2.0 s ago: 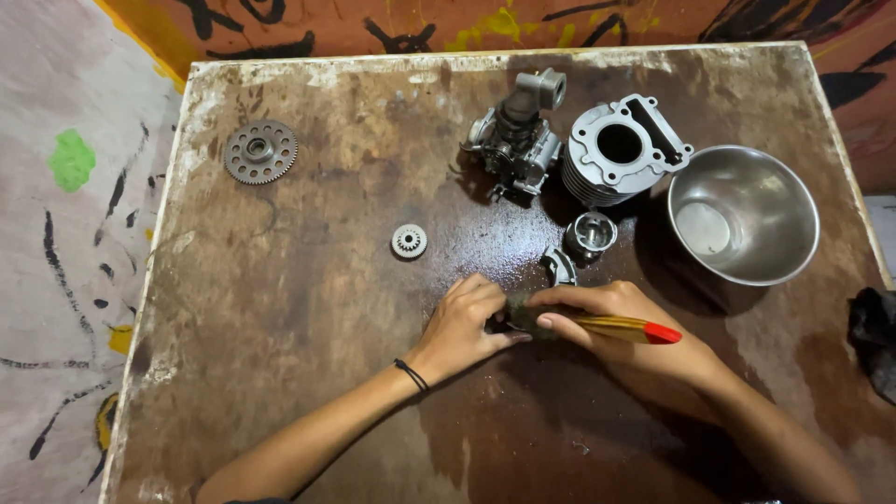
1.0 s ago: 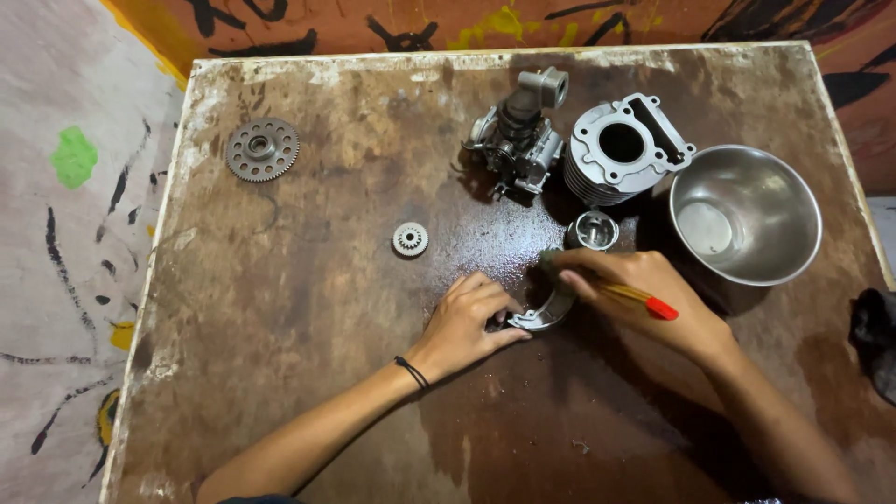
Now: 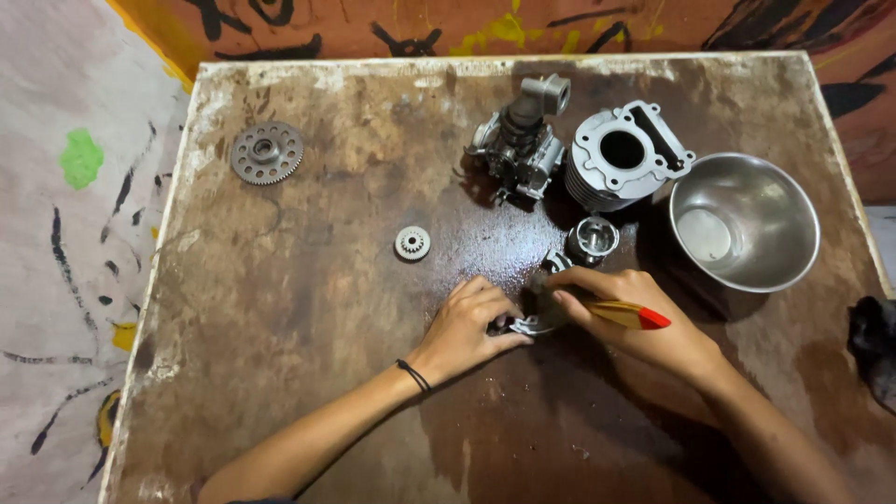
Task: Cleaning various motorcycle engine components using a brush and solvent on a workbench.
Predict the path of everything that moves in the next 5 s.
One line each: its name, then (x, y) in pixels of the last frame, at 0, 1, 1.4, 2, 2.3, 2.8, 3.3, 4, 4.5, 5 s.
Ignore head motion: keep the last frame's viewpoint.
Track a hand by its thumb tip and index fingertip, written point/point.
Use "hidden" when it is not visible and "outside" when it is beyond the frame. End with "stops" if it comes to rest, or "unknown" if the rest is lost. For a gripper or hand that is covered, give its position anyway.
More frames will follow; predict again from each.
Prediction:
wooden brush with red tip: (599, 305) (606, 308) (615, 285) (606, 313) (609, 304) (622, 284) (610, 319) (617, 306) (622, 294) (621, 295)
right hand: (560, 297)/(551, 285) (560, 309)/(550, 292) (572, 282)/(563, 266) (566, 306)/(548, 286) (567, 299)/(552, 280) (573, 287)/(562, 274) (567, 311)/(555, 293) (572, 307)/(554, 286) (579, 288)/(566, 265) (574, 291)/(564, 272)

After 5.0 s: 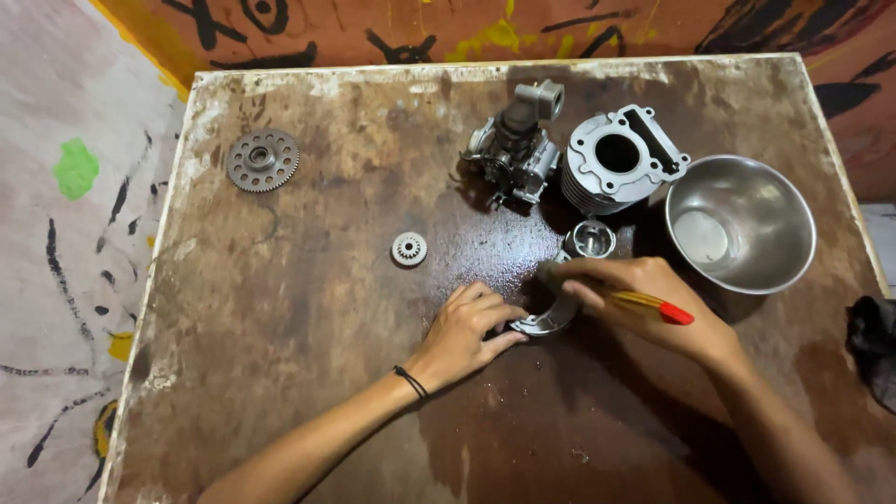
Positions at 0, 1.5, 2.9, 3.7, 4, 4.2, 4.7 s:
right hand: (569, 292)/(558, 274) (567, 306)/(551, 291) (564, 305)/(551, 291) (567, 295)/(557, 283) (573, 291)/(560, 278) (566, 303)/(549, 286) (566, 297)/(556, 282)

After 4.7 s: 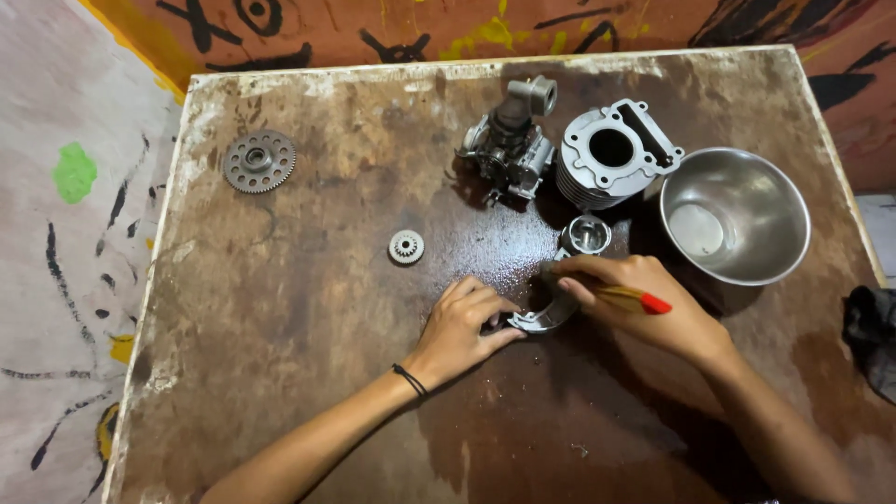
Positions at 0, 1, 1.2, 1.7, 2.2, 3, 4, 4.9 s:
wooden brush with red tip: (605, 290) (608, 289) (608, 292) (611, 286) (610, 292) (605, 305) (610, 293) (596, 310)

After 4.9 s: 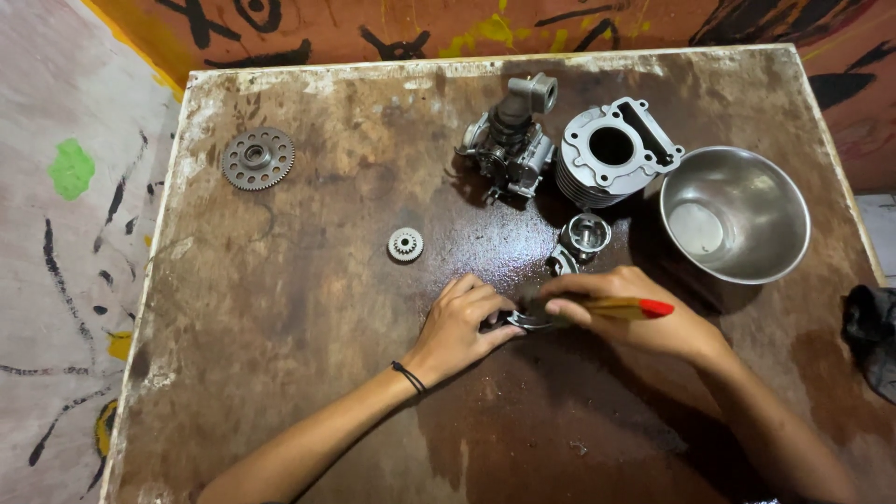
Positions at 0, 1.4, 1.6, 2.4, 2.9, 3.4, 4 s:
wooden brush with red tip: (596, 305) (600, 301) (605, 281) (596, 303) (601, 290) (602, 309) (600, 306)
right hand: (554, 302)/(546, 288) (555, 301)/(546, 287) (560, 280)/(552, 269) (559, 295)/(548, 279) stops

